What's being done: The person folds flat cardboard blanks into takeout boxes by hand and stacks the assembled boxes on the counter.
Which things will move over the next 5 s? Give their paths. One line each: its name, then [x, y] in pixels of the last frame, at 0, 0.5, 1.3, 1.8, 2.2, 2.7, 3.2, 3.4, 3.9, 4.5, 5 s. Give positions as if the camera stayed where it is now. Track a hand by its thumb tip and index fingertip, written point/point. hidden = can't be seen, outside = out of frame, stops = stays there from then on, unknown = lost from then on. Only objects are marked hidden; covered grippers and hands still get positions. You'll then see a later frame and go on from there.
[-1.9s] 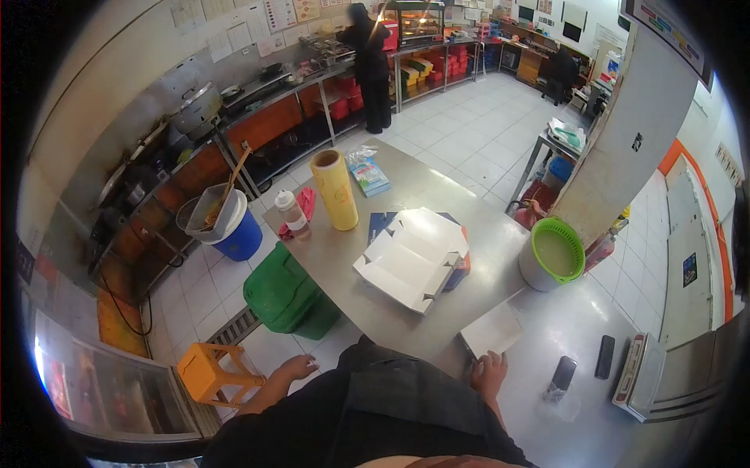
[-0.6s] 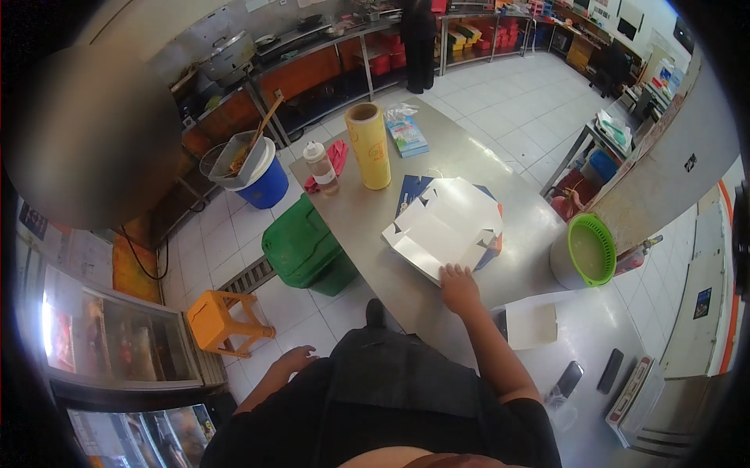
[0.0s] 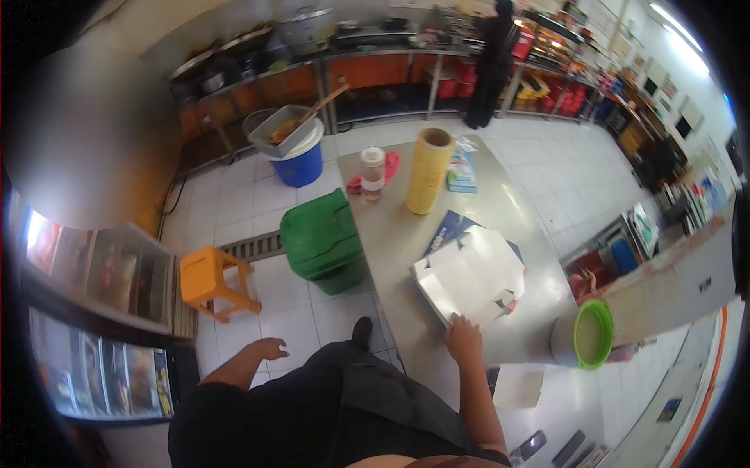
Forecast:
orange plastic stool: [214, 282] [214, 282] [208, 279] [219, 290] [263, 337] [300, 352] [314, 347] hidden hidden hidden hidden
left hand: [289, 357]/[284, 345] [269, 323]/[265, 317] [209, 284]/[217, 293] [217, 300]/[222, 306] [247, 334]/[222, 336] [308, 353]/[283, 347] [325, 337]/[310, 332] [347, 326]/[335, 322] [370, 307]/[364, 302] [376, 343]/[386, 340] [476, 313]/[486, 279]
right hand: [451, 329]/[455, 318] [433, 322]/[445, 296] [307, 283]/[315, 277] [325, 292]/[333, 288] [385, 328]/[394, 322] [433, 362]/[443, 359] [442, 376]/[451, 375] [442, 386]/[451, 386] [393, 425]/[407, 424] [402, 410]/[402, 409] [489, 351]/[501, 345]

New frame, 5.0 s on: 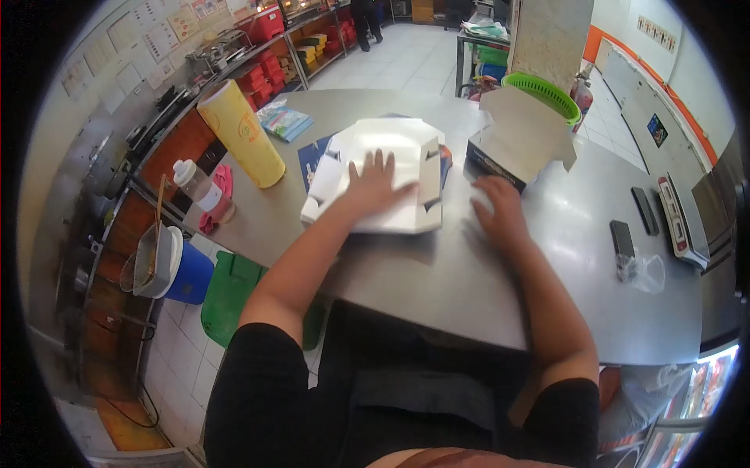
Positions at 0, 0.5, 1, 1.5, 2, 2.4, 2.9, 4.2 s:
assembled blue takeout box: [511, 150] [511, 150] [513, 153] [519, 175] [508, 181] [513, 174] stops
blue and white cardboard box blank: [377, 170] [377, 170] [379, 171] [380, 170] [384, 138] [373, 60] [460, 116] [508, 123]
left hand: [417, 189]/[388, 155] [428, 240]/[432, 208] [414, 237]/[413, 223] [405, 232]/[405, 216] [384, 170]/[388, 159] [356, 108]/[353, 102] [478, 92]/[477, 67] [507, 113]/[506, 97]
right hand: [475, 202]/[478, 183] [467, 218]/[467, 194] [527, 195]/[521, 182] [551, 186]/[549, 172] [518, 193]/[521, 186] [470, 197]/[475, 158] [535, 183]/[538, 125] [546, 192]/[545, 141]

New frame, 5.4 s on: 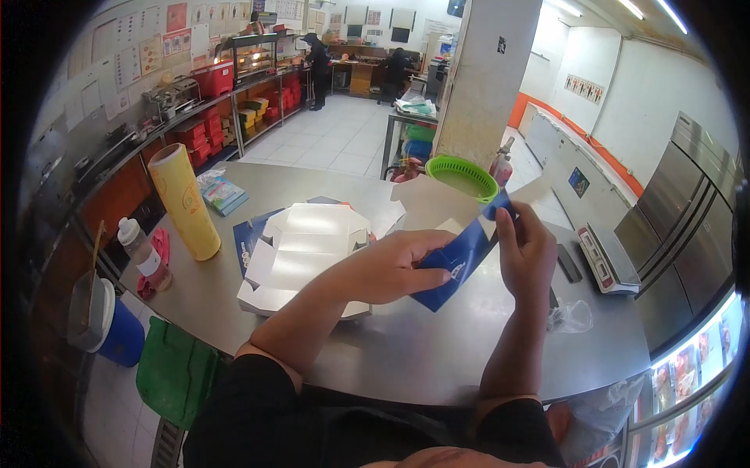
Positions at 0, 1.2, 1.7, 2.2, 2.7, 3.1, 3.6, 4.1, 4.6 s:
blue and white cardboard box blank: [463, 252] [461, 192] [415, 167] [466, 226] [467, 252] [459, 218] [465, 186] [464, 178] [461, 195]
left hand: [450, 274]/[454, 245] [442, 227]/[452, 197] [418, 210]/[348, 137] [445, 290]/[478, 214] [437, 304]/[468, 261] [444, 271]/[466, 217] [429, 252]/[442, 223] [439, 244]/[444, 209] [424, 255]/[450, 227]
right hand: [505, 208]/[510, 199] [499, 211]/[484, 208] [494, 205]/[467, 222] [553, 256]/[499, 258] [559, 252]/[532, 200] [464, 237]/[458, 221] [469, 222]/[475, 226] [461, 227]/[475, 239] [483, 228]/[475, 235]

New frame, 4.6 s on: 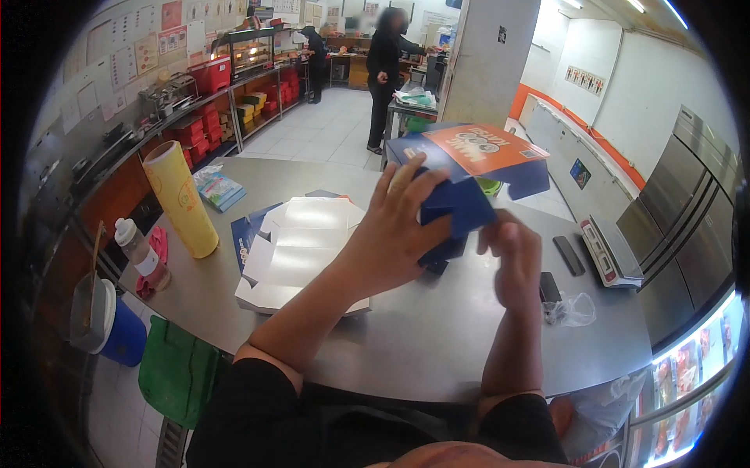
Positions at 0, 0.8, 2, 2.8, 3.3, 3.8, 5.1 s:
assembled blue takeout box: [437, 267] [437, 267] [437, 267] [435, 255] [427, 279] [417, 282] [430, 291]
blue and white cardboard box blank: [463, 187] [473, 225] [546, 212] [507, 229] [445, 245] [438, 250] [449, 263]
left hand: [424, 250]/[451, 221] [434, 288]/[466, 259] [459, 245]/[457, 192] [425, 306]/[430, 272] [431, 317]/[444, 288] [432, 313]/[437, 291] [438, 306]/[433, 286]
right hand: [486, 222]/[477, 230] [479, 230]/[477, 239] [561, 200]/[551, 215] [502, 224]/[506, 231] [442, 242]/[451, 244] [421, 268]/[436, 265] [486, 240]/[486, 239]

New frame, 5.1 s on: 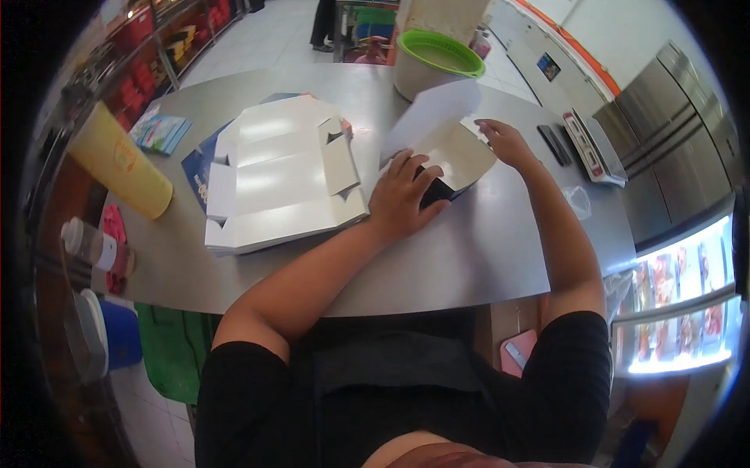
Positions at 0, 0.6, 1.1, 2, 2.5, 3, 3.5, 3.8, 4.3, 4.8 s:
blue and white cardboard box blank: [445, 152] [463, 149] [535, 179] stops
blue and white cardboard box blank: [281, 173] [281, 173] [281, 173] [281, 173] [280, 164] [275, 159] [377, 51] [401, 89] [443, 98] [458, 88]
left hand: [445, 202]/[436, 179] [443, 192]/[435, 164] [350, 226]/[346, 194] [502, 298]/[507, 215] [360, 218]/[363, 189] [326, 209]/[327, 185] [499, 171]/[447, 39] [421, 20]/[457, 31] [471, 110]/[455, 73] [500, 109]/[460, 64]
right hand: [480, 125]/[477, 124] [484, 134]/[487, 132] [628, 115]/[628, 97] [477, 104]/[462, 65] [568, 96]/[559, 67] [557, 98]/[552, 73] [453, 205]/[498, 87] [508, 176]/[525, 175] [546, 179]/[532, 133] [514, 148]/[513, 111]

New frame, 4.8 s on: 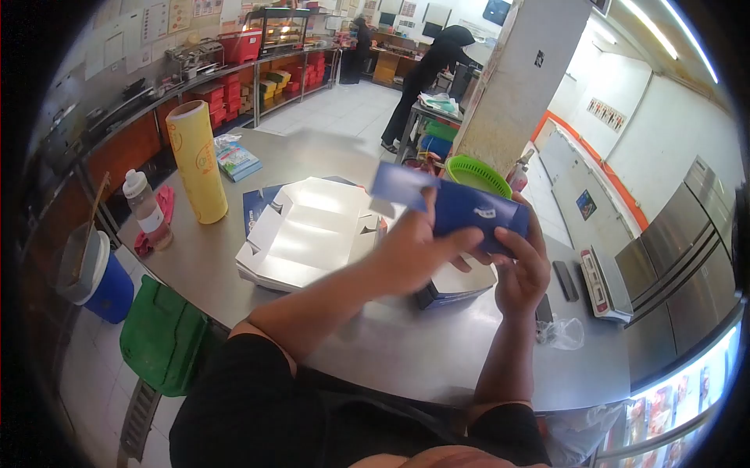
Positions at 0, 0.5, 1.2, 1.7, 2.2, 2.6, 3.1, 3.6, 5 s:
blue and white cardboard box blank: [463, 213] [474, 202] [493, 219] [508, 197] [455, 183] [437, 147] [487, 230] [468, 308] [478, 176]
left hand: [476, 231]/[462, 195] [462, 239]/[476, 202] [459, 240]/[483, 207] [473, 245]/[474, 246] [410, 152]/[389, 133] [449, 210]/[395, 110] [466, 289]/[512, 206] [439, 350]/[491, 313] [447, 240]/[478, 218]
right hand: [484, 261]/[490, 233] [493, 312]/[541, 253] [572, 235]/[566, 224] [505, 231]/[503, 219] [538, 229]/[494, 228] [502, 219]/[476, 205] [570, 318]/[513, 300] [588, 279]/[566, 237] [492, 241]/[497, 254]

